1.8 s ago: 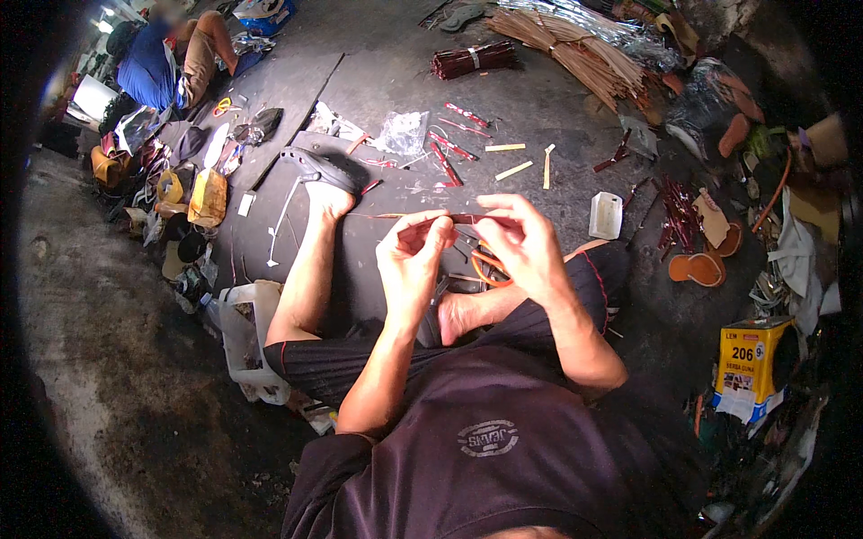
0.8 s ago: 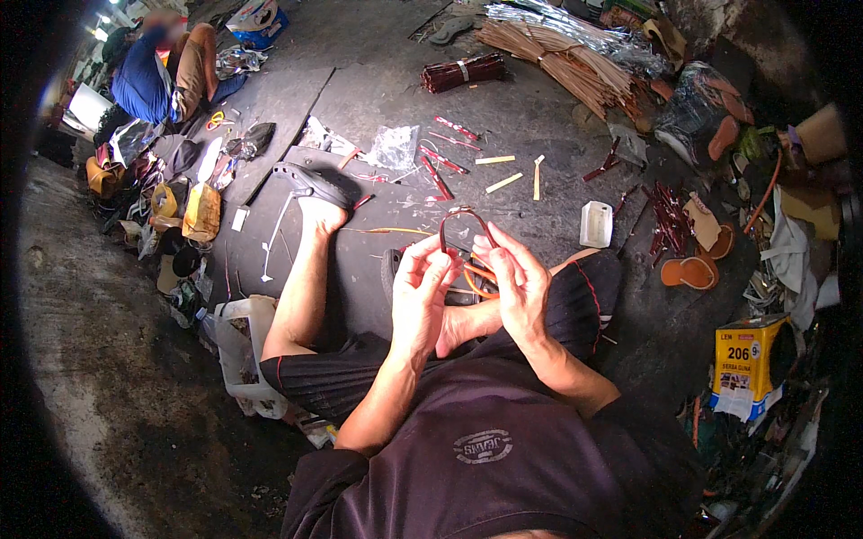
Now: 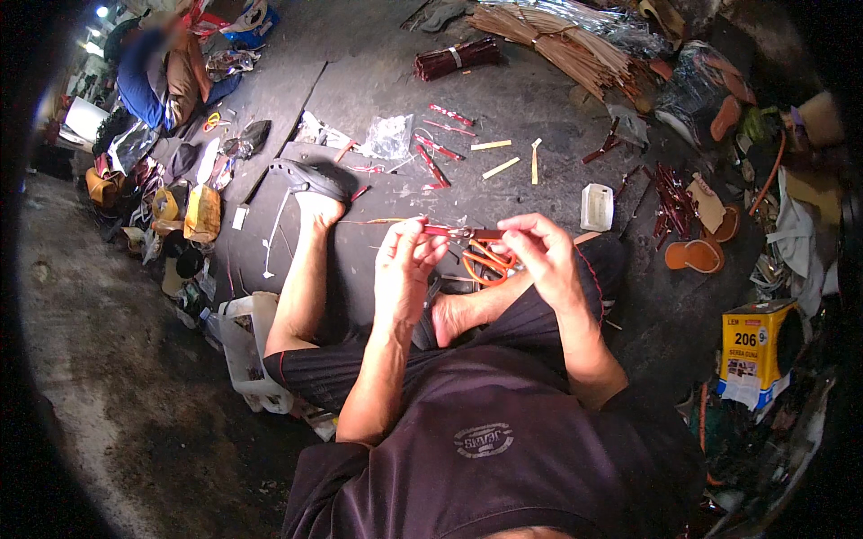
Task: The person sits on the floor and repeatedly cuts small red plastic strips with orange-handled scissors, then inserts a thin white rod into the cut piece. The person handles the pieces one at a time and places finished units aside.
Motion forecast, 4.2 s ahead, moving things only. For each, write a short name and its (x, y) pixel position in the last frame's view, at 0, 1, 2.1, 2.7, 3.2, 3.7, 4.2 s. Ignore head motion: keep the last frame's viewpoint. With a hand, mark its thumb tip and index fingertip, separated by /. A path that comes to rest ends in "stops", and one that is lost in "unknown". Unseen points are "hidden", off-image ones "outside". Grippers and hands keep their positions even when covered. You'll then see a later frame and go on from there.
red strap with metal buckle: (462, 233) (454, 195) (458, 241) hidden hidden hidden hidden
dark red plastic strip: (600, 152) (600, 152) (600, 152) (600, 152) (595, 157) (546, 170) (467, 193)
left hand: (417, 226)/(423, 219) (435, 232)/(455, 229) (452, 242)/(437, 216) (440, 263)/(442, 253) (421, 273)/(424, 265) (434, 270)/(436, 261) (469, 229)/(474, 222)
right hand: (511, 235)/(503, 226) (482, 227)/(467, 225) (482, 271)/(483, 259) (673, 207)/(682, 202) (601, 141)/(612, 144) (600, 146)/(601, 153) (483, 235)/(489, 230)

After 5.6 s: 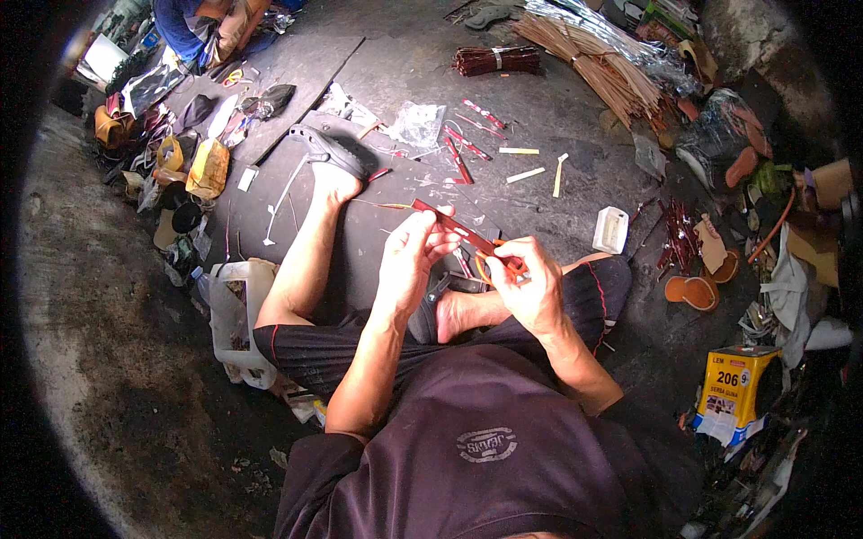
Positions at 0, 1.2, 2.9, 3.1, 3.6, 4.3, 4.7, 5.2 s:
dark red plastic strip: (454, 226) (435, 241) (496, 254) (490, 252) (442, 205) (415, 193) (409, 188) (418, 198)
dark red plastic strip: hidden hidden (473, 244) (467, 237) (425, 225) (383, 210) (380, 216) (383, 219)
orange-handled scissors: (491, 267) (491, 267) (491, 267) (491, 267) (487, 259) (496, 270) (480, 285) (483, 285)
left hand: (430, 216)/(446, 212) (419, 232)/(426, 231) (481, 250)/(492, 252) (480, 250)/(486, 244) (458, 234)/(454, 226) (425, 217)/(423, 206) stops
right hand: (494, 263)/(503, 250) (523, 180)/(521, 180) (500, 250)/(491, 241) (496, 248)/(485, 239) (498, 257)/(504, 243) (517, 280)/(487, 279) (484, 319)/(472, 284) (479, 317)/(477, 285)

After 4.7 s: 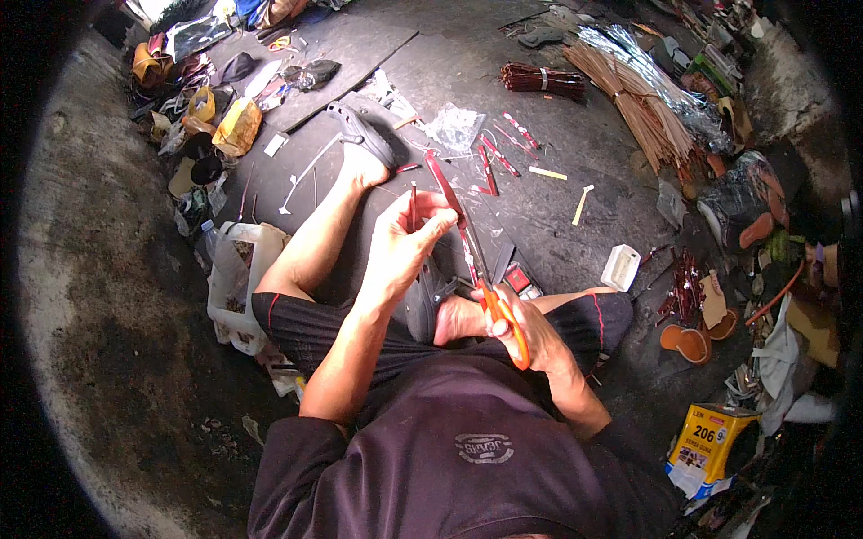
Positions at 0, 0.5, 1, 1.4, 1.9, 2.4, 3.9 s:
dark red plastic strip: (445, 186) (451, 197) (453, 195) (454, 198) (452, 206) (456, 211) (469, 236)
dark red plastic strip: (413, 208) (414, 211) (418, 209) (421, 212) (415, 212) (422, 219) (438, 228)
left hand: (452, 218)/(450, 205) (455, 220)/(450, 201) (458, 220)/(453, 200) (460, 226)/(452, 204) (451, 213)/(449, 215) (458, 217)/(455, 222) (467, 228)/(468, 239)

